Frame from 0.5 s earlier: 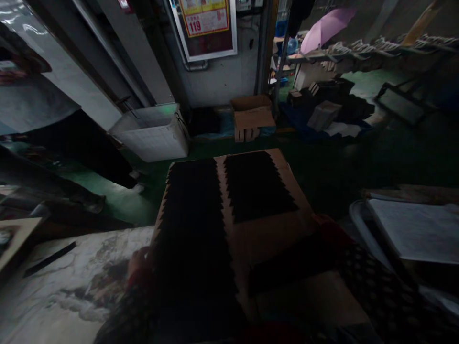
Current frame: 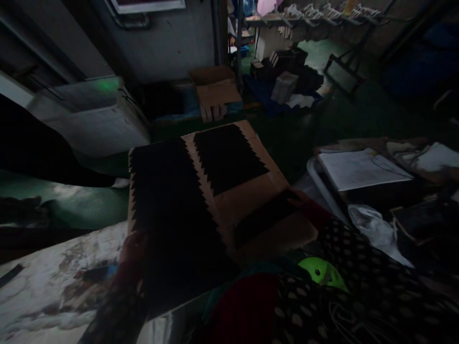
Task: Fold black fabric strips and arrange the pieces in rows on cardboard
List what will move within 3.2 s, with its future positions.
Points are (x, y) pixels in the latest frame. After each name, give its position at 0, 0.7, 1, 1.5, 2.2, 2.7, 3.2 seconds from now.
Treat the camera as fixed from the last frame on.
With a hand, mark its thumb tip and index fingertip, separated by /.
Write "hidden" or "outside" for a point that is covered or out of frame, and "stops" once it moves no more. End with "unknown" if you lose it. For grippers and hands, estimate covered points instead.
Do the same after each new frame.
cardboard sheet with rows of black fabric: (212, 212) (211, 201) stops
black fabric strip: (264, 217) (264, 216) (266, 212) (258, 205) (243, 184) stops
left hand: (147, 235)/(148, 231) (238, 264)/(243, 256) (251, 236)/(251, 222) (246, 217)/(246, 214) (218, 190)/(213, 186) (220, 190)/(215, 185) (225, 202)/(224, 198)
right hand: (289, 199)/(288, 189) (290, 210)/(293, 204) (291, 209)/(290, 201) (290, 191)/(286, 190) (267, 169)/(268, 167) (268, 171)/(269, 168) (284, 178)/(284, 175)

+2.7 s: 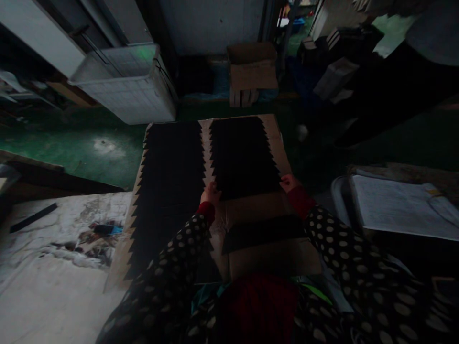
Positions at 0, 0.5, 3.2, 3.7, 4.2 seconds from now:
blue-handled brush: (109, 230) (109, 230) hidden hidden (266, 232)
left hand: (220, 192)/(217, 185) (221, 208)/(221, 203) unknown
right hand: (281, 184)/(282, 181) (296, 198)/(298, 195) (276, 261)/(277, 251) (344, 256)/(336, 239) (279, 282)/(275, 258)

